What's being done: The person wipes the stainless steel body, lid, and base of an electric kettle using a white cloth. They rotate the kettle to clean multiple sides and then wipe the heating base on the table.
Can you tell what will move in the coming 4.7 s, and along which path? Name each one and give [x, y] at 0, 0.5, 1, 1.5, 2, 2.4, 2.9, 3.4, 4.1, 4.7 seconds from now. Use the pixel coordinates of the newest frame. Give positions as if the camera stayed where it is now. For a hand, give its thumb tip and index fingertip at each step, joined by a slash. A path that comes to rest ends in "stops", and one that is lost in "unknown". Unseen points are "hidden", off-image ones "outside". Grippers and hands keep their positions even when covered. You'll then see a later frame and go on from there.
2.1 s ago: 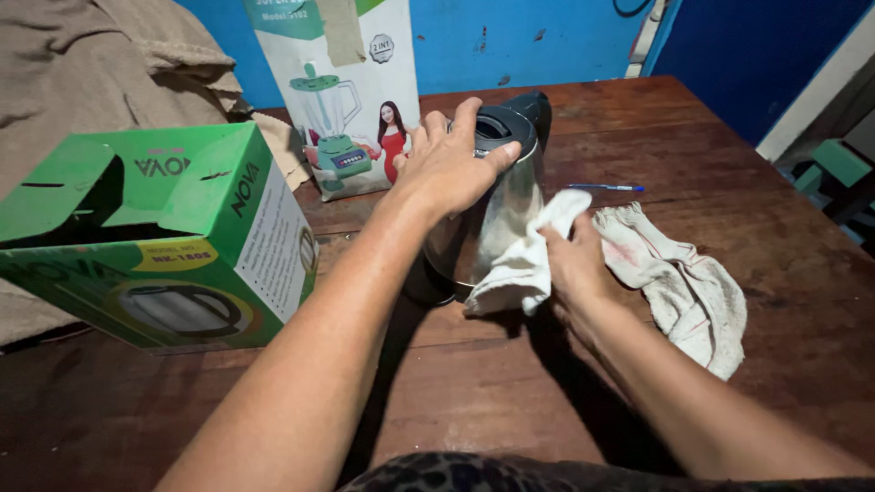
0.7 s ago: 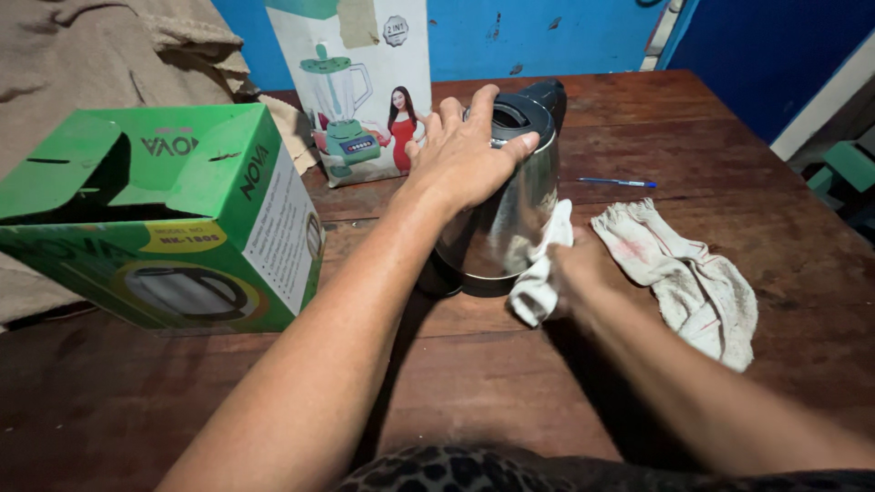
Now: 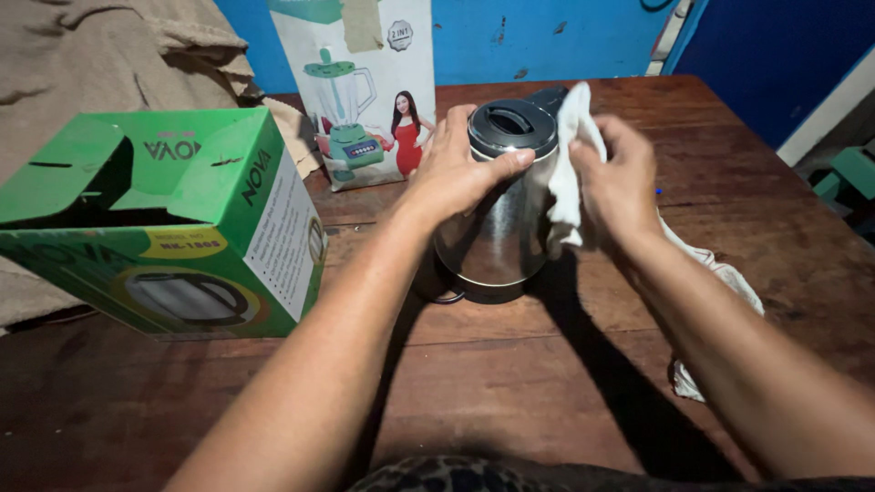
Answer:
white cloth: [570, 164] [526, 100] [559, 146] [614, 104] [548, 192] [551, 186] [559, 180] [551, 182] [537, 183] [541, 170]
left hand: [531, 160]/[473, 106] [518, 157]/[467, 101] [489, 165]/[466, 105] [521, 155]/[467, 106] [500, 160]/[466, 103] [496, 164]/[466, 104] [513, 154]/[464, 103] [494, 166]/[466, 104] [507, 181]/[467, 102] [493, 195]/[468, 103]
right hand: [570, 145]/[567, 129] [534, 116]/[507, 100] [528, 130]/[529, 123] [589, 22]/[595, 6] [506, 124]/[509, 109] [513, 121]/[521, 113] [552, 106]/[513, 99] [516, 118]/[496, 103] [545, 122]/[548, 108] [507, 180]/[497, 161]

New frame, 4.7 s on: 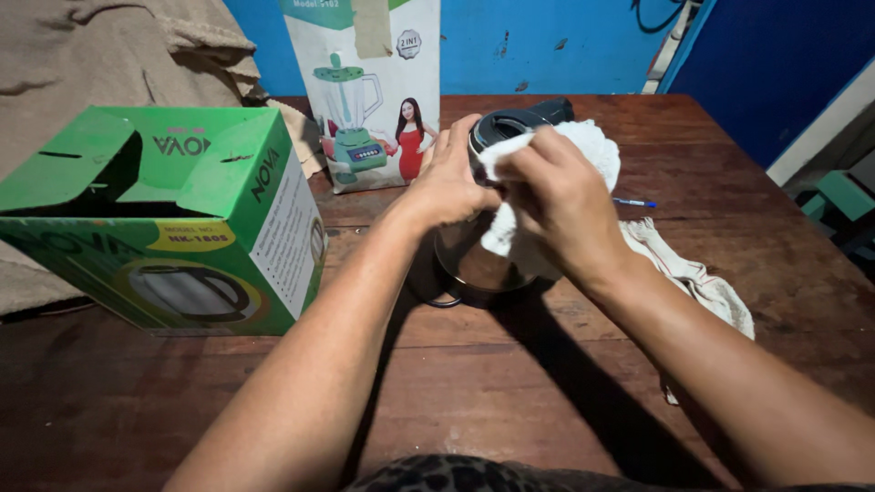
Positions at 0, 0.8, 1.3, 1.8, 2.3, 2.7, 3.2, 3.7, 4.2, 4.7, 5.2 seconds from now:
stainless steel electric kettle: [495, 213] [499, 211] [496, 213] [491, 213] [492, 212] [496, 210] [512, 208] [511, 209] [514, 204] stops
white cloth: [547, 178] [535, 216] [523, 234] [540, 232] [517, 224] [539, 221] [546, 246] [552, 264] [552, 261] [549, 263] [584, 127]
left hand: [497, 202]/[475, 111] [510, 207]/[469, 115] [476, 215]/[469, 125] [477, 213]/[465, 122] [494, 192]/[465, 138] [501, 219]/[466, 126] [499, 218]/[482, 122] [499, 219]/[483, 121] [502, 218]/[485, 120] [513, 213]/[484, 114] [529, 195]/[484, 115]
right hand: [513, 187]/[505, 167] [543, 179]/[536, 150] [499, 205]/[488, 192] [497, 175]/[477, 167] [466, 148]/[451, 129] [532, 149]/[535, 142] [582, 165]/[586, 163] [565, 211]/[543, 210] [549, 219]/[533, 226] [559, 238]/[561, 225] [591, 129]/[577, 97]

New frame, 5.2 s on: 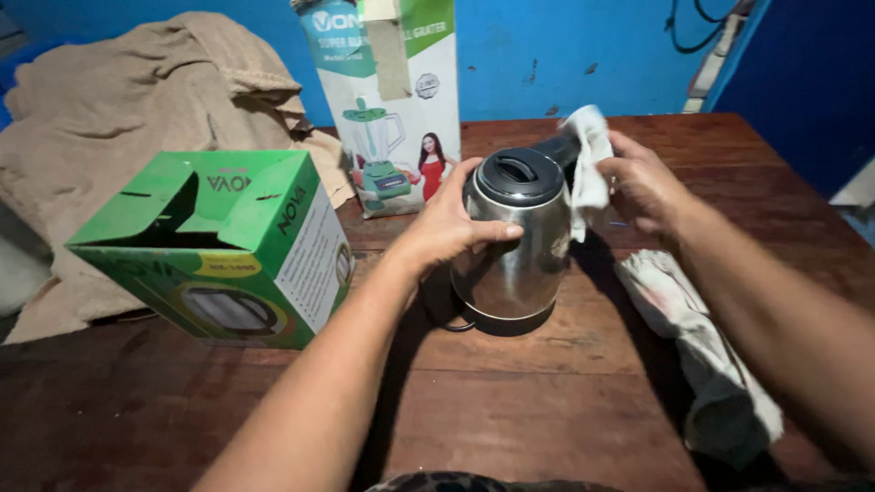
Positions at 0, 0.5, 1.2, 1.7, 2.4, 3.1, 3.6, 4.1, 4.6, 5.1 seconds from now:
stainless steel electric kettle: [513, 238] [501, 234] [541, 184] [568, 178] [536, 184] [501, 210] [480, 222] [482, 220] [470, 217] [497, 179]
white cloth: [588, 167] [588, 214] [625, 195] [635, 198] [612, 206] [586, 225] [561, 256] [543, 290] [556, 305] [582, 234]
left hand: [519, 236]/[484, 158] [440, 245]/[429, 229] [466, 316]/[446, 278] [457, 315]/[444, 276] [474, 238]/[477, 228] [512, 225]/[527, 222] [546, 214]/[540, 234] [554, 228]/[520, 256] [510, 207]/[503, 218] [497, 149]/[497, 184]
right hand: [594, 168]/[582, 137] [581, 201]/[575, 184] [624, 169]/[633, 147] [637, 171]/[654, 149] [607, 175]/[623, 145] [574, 210]/[596, 190] [535, 253]/[560, 223] [554, 307]/[563, 231] [576, 285]/[574, 269] [627, 203]/[592, 196]

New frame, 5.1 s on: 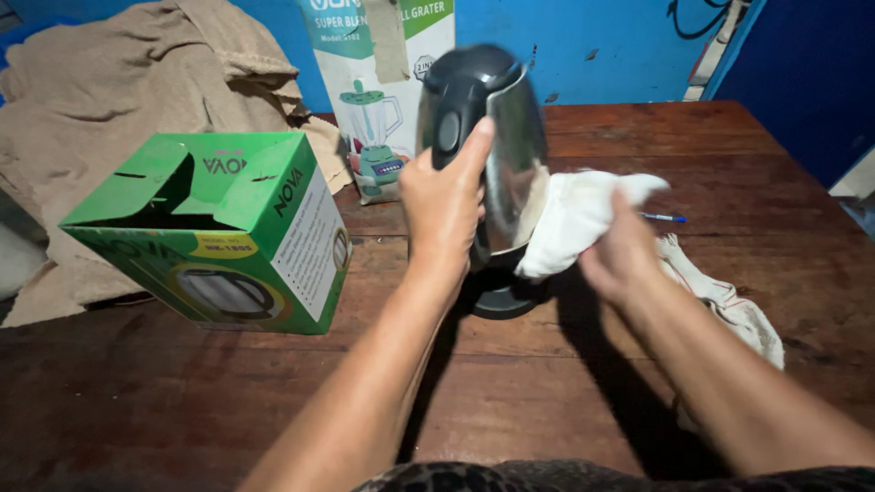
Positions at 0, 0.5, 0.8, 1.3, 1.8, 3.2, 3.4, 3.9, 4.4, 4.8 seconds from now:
stainless steel electric kettle: [485, 157] [535, 132] [533, 132] [533, 140] [542, 149] [520, 145] [518, 129] [532, 122] [529, 136] [528, 150]
white cloth: [574, 216] [583, 220] [556, 250] [595, 208] [614, 192] [583, 227] [561, 235] [601, 192] [598, 218] [587, 250]
left hand: [485, 126]/[486, 162] [533, 103]/[518, 152] [532, 95]/[514, 151] [521, 97]/[511, 145] [518, 112]/[508, 149] [515, 109]/[506, 143] [538, 92]/[530, 122] [538, 98]/[529, 135] [463, 110]/[448, 139] [420, 125]/[404, 55]
right hand: [618, 184]/[585, 178] [590, 197]/[595, 175] [573, 226]/[588, 203] [590, 186]/[594, 168] [590, 184]/[584, 166] [587, 207]/[596, 183] [561, 216]/[584, 187] [585, 180]/[587, 156] [584, 189]/[566, 182] [591, 216]/[565, 206]

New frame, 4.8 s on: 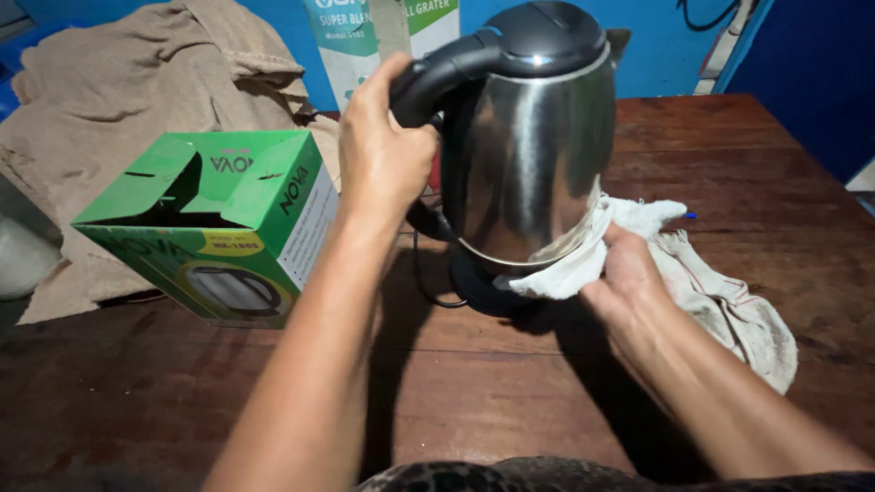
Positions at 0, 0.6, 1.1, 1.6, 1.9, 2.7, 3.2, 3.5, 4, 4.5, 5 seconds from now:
stainless steel electric kettle: [528, 146] [527, 145] [541, 127] [536, 127] [543, 136] [535, 200] [516, 204] [530, 216] [531, 197] [517, 192] [540, 222]
white cloth: [591, 246] [622, 196] [632, 207] [637, 206] [656, 154] [617, 275] [632, 188] [624, 226] [613, 282] [629, 228] [629, 301]
left hand: [419, 123]/[401, 54] [406, 104]/[402, 44] [410, 97]/[422, 39] [405, 87]/[401, 27] [406, 97]/[417, 41] [402, 154]/[398, 90] [384, 160]/[370, 94] [406, 154]/[403, 94] [398, 144]/[399, 88] [384, 146]/[387, 87] [404, 153]/[409, 88]
right hand: [594, 212]/[567, 202] [576, 175]/[564, 180] [603, 188]/[598, 179] [627, 191]/[615, 188] [602, 162]/[600, 170] [580, 180]/[557, 180] [584, 197]/[553, 204] [553, 194]/[528, 210] [572, 197]/[546, 201] [596, 205]/[574, 207] [583, 208]/[562, 215]

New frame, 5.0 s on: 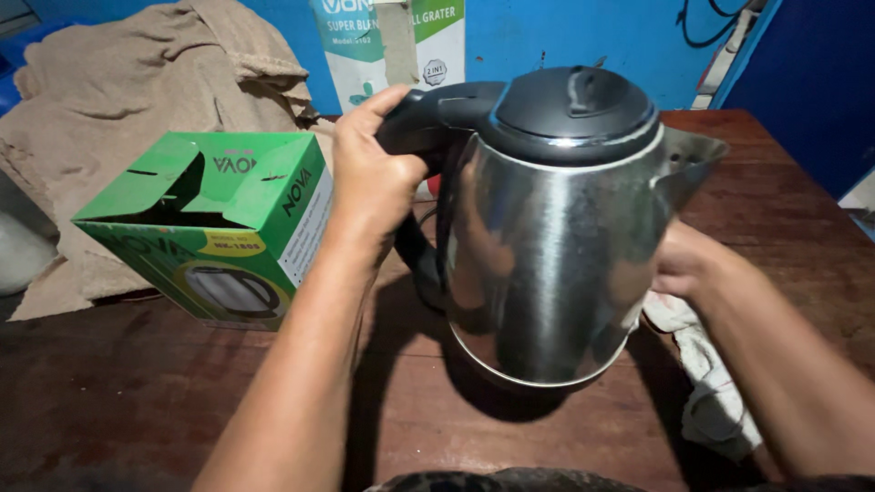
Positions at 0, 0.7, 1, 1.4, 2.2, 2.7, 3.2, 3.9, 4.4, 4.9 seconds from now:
stainless steel electric kettle: [551, 232] [563, 223] [579, 220] [546, 217] [569, 220] [554, 227] [549, 208] [541, 209] [542, 226] [560, 213]
white cloth: [636, 314] [637, 303] [638, 297] [639, 290] [718, 115] [681, 115] [683, 88] [670, 77] [701, 98] hidden
left hand: [419, 159]/[427, 95] [433, 146]/[437, 85] [449, 135]/[450, 60] [418, 145]/[423, 91] [442, 149]/[450, 86] [437, 163]/[447, 129] [432, 144]/[430, 83] [429, 151]/[433, 103] [423, 170]/[422, 115] [426, 148]/[422, 82]
right hand: [592, 221]/[571, 226] [595, 218]/[574, 221] [583, 186]/[561, 189] [603, 221]/[580, 222] [666, 131]/[652, 133] [659, 150]/[625, 96] [674, 108]/[636, 69] [670, 89]/[625, 66] [771, 13]/[709, 12] [586, 121]/[554, 135]

